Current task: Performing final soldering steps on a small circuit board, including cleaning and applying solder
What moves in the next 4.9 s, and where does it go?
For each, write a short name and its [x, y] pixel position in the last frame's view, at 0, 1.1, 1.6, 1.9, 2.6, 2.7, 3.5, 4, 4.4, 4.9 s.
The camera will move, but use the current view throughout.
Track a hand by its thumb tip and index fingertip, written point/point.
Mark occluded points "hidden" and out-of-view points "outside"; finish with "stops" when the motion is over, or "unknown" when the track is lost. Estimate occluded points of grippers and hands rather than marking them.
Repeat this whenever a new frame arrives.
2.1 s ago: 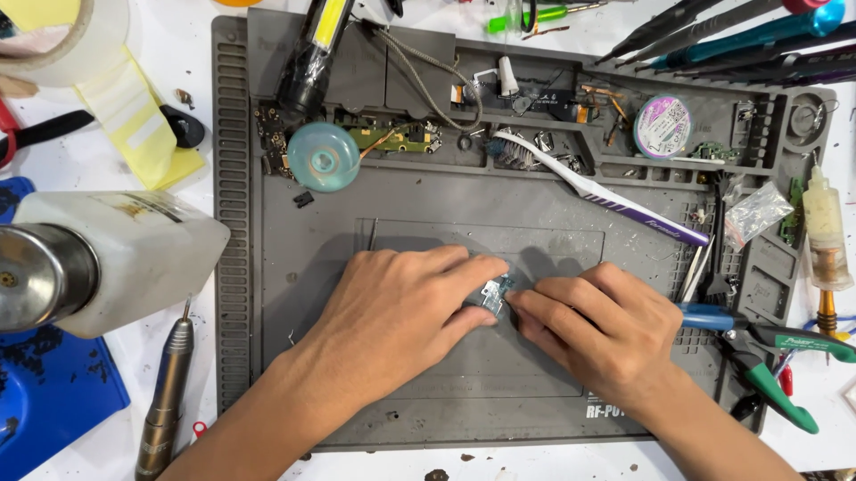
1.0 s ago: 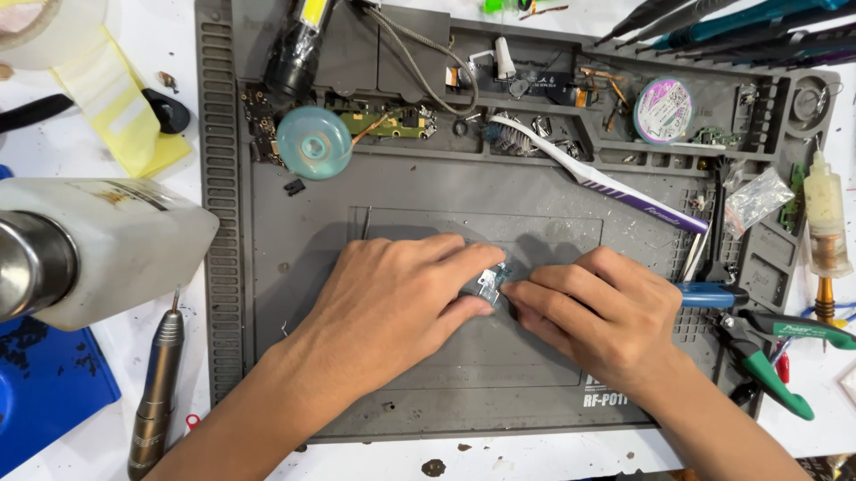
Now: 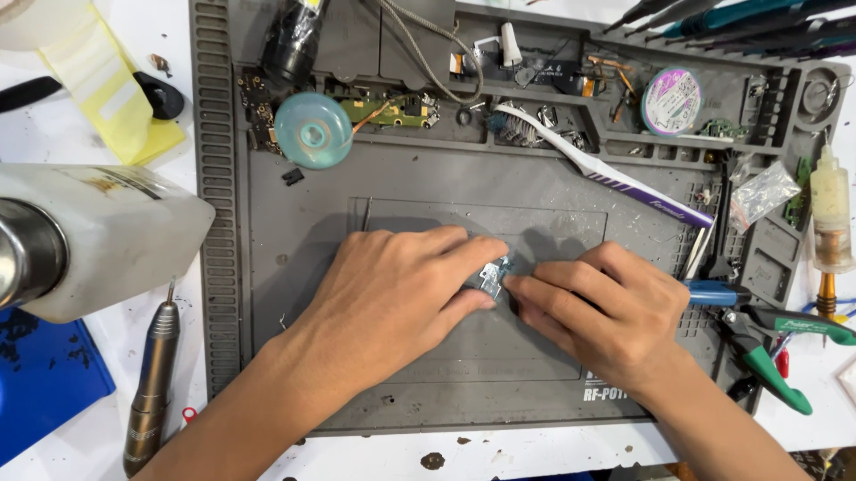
blue-handled precision tool: [710, 293] [701, 289] [711, 286] [715, 278] [721, 282] [721, 284] [725, 281] [726, 280] [717, 279] [710, 259]
right hand: [516, 292]/[521, 278] [514, 277]/[516, 273] [519, 275]/[521, 271] [523, 268]/[526, 270] [528, 271]/[526, 265] [527, 272]/[524, 263] [530, 268]/[527, 267] [538, 268]/[526, 268] [524, 269]/[527, 266] [526, 265]/[529, 266]

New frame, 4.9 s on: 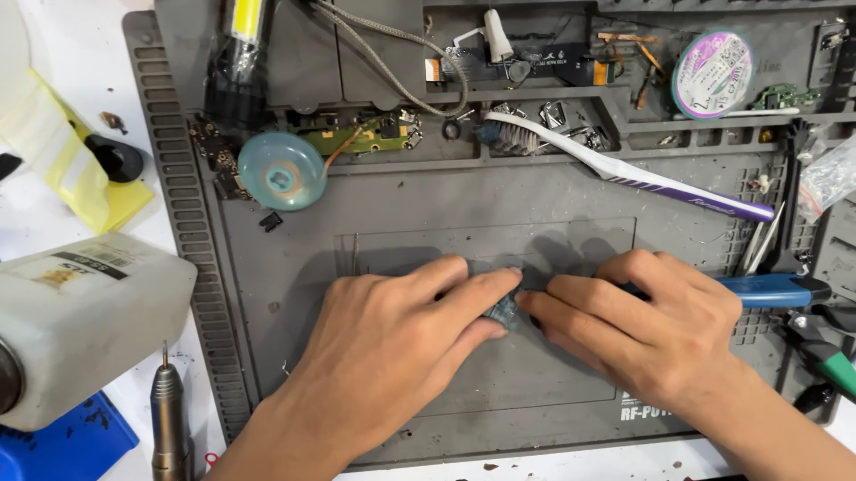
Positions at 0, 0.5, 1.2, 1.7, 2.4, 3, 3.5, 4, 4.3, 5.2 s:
small blue circuit board: [500, 310] [505, 311] [502, 312] [503, 314] [500, 312] [502, 315] [502, 315] [503, 315] [502, 314] [525, 314]
blue-handled precision tool: [768, 291] [773, 294] [773, 300] [772, 307] [787, 318] [792, 329] [790, 334] [792, 336] [789, 339] [782, 349]
left hand: [498, 329]/[505, 280] [499, 329]/[508, 280] [499, 328]/[508, 279] [497, 328]/[508, 280] [502, 331]/[508, 279] [503, 334]/[510, 279] [503, 334]/[510, 279] [503, 335]/[511, 279] [503, 334]/[511, 279] [475, 311]/[505, 279]
right hand: [536, 299]/[541, 297] [539, 302]/[545, 299] [538, 301]/[542, 295] [533, 303]/[535, 300] [536, 309]/[536, 301] [537, 307]/[535, 305] [534, 312]/[529, 303] [533, 313]/[531, 306] [531, 311]/[532, 305] [553, 310]/[572, 309]

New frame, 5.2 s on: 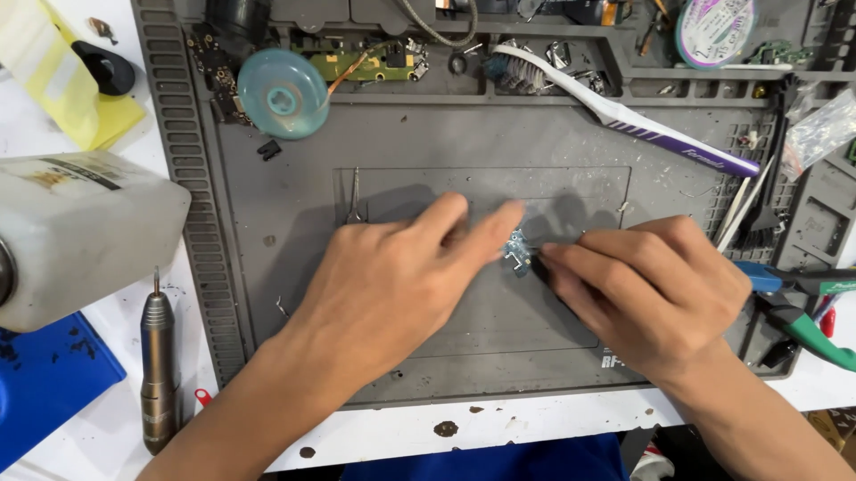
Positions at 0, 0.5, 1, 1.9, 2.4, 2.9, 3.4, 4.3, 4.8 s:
small blue circuit board: [516, 251] [507, 222] stops
blue-handled precision tool: [758, 277] [772, 294] [730, 270] [729, 265] [744, 261] [766, 264] [765, 259] [758, 267] [754, 268]
left hand: [467, 250]/[499, 216] [487, 243]/[492, 219] [482, 251]/[487, 215] [487, 251]/[471, 227] [489, 251]/[487, 220] [491, 255]/[496, 221] [489, 257]/[496, 219] [488, 257]/[488, 222] [491, 258]/[484, 223]
right hand: [544, 248]/[562, 248] [543, 258]/[556, 251] [514, 240]/[527, 235] [516, 238]/[523, 233] [520, 236]/[524, 232] [527, 240]/[530, 233] [524, 239]/[529, 233] [523, 235]/[524, 234] [521, 233]/[525, 233]

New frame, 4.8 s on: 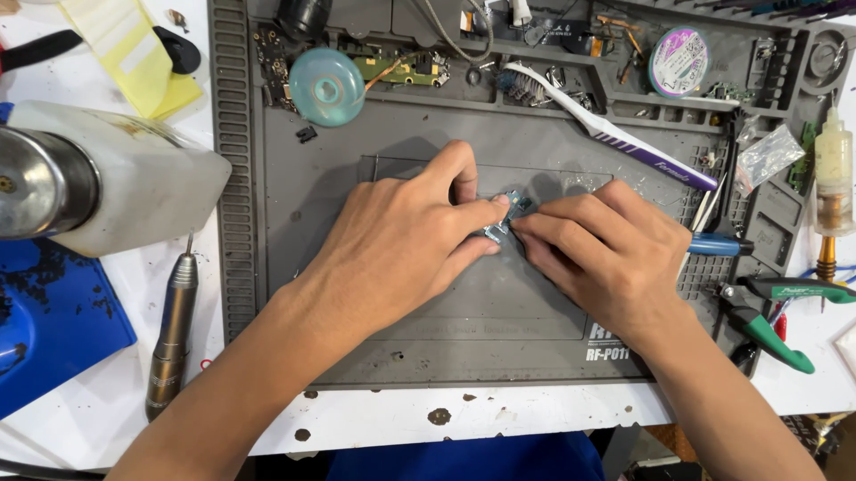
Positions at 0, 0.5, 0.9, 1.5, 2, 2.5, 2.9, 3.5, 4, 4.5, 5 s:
blue-handled precision tool: [713, 244] [708, 244] [706, 238] [714, 246] [715, 252] [711, 249] [700, 264] [688, 281] [677, 282] [684, 282] [675, 280]
left hand: [493, 243]/[489, 211] [492, 242]/[478, 218] [493, 243]/[478, 217] [492, 243]/[490, 210] [491, 239]/[494, 211] [487, 228]/[464, 238] [490, 229]/[454, 248] [455, 223]/[443, 255] [439, 232]/[440, 256] stops

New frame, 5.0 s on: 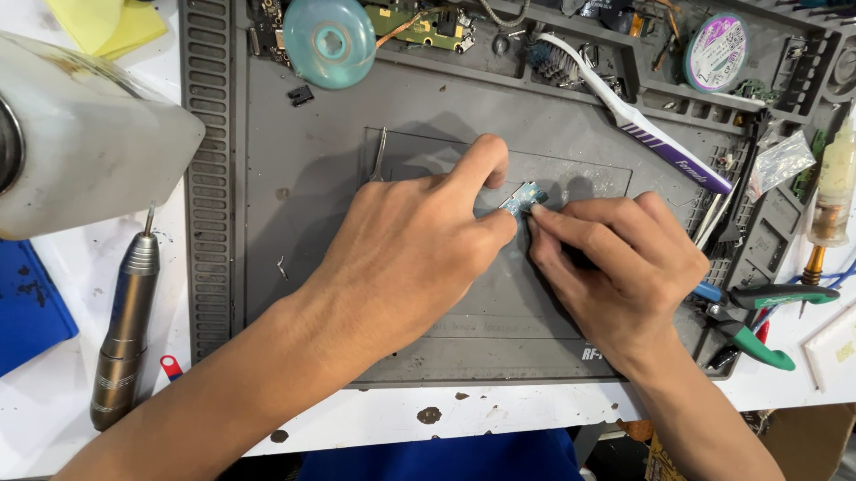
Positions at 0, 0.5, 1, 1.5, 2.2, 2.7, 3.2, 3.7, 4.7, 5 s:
blue-handled precision tool: [708, 291] [709, 289] [721, 279] [725, 276] [712, 270] [702, 273] [698, 273] [698, 277] [705, 266] [718, 238]
left hand: [447, 221]/[449, 248] [454, 220]/[457, 243] [505, 222]/[459, 246] [507, 227]/[463, 244] [478, 221]/[474, 228] [480, 226]/[484, 209] [474, 223]/[480, 215] [455, 217]/[457, 248] [465, 213]/[461, 242] [490, 202]/[491, 215]
right hand: [540, 207]/[544, 217] [541, 211]/[551, 218] [547, 200]/[555, 212] [549, 202]/[560, 213] [535, 204]/[541, 210] [537, 201]/[545, 209] [535, 200]/[543, 211] [537, 197]/[549, 211] [543, 195]/[553, 210] [540, 199]/[553, 201]

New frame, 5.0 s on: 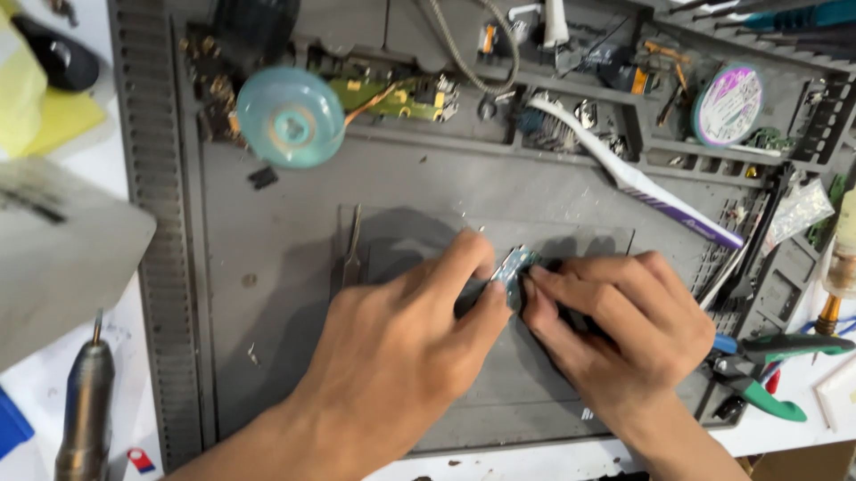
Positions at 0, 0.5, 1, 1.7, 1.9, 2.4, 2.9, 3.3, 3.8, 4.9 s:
blue-handled precision tool: [724, 345] [736, 320] [724, 321] [712, 318] [711, 320] [709, 318] [712, 325] [721, 348] [712, 363] [710, 373]
left hand: [472, 286]/[472, 303] [476, 288]/[490, 294] [477, 280]/[480, 293] [477, 281]/[473, 295] [466, 288]/[476, 296] [476, 280]/[473, 308] [473, 281]/[480, 295] [471, 290]/[479, 302] [461, 288]/[475, 306] [458, 289]/[471, 310]

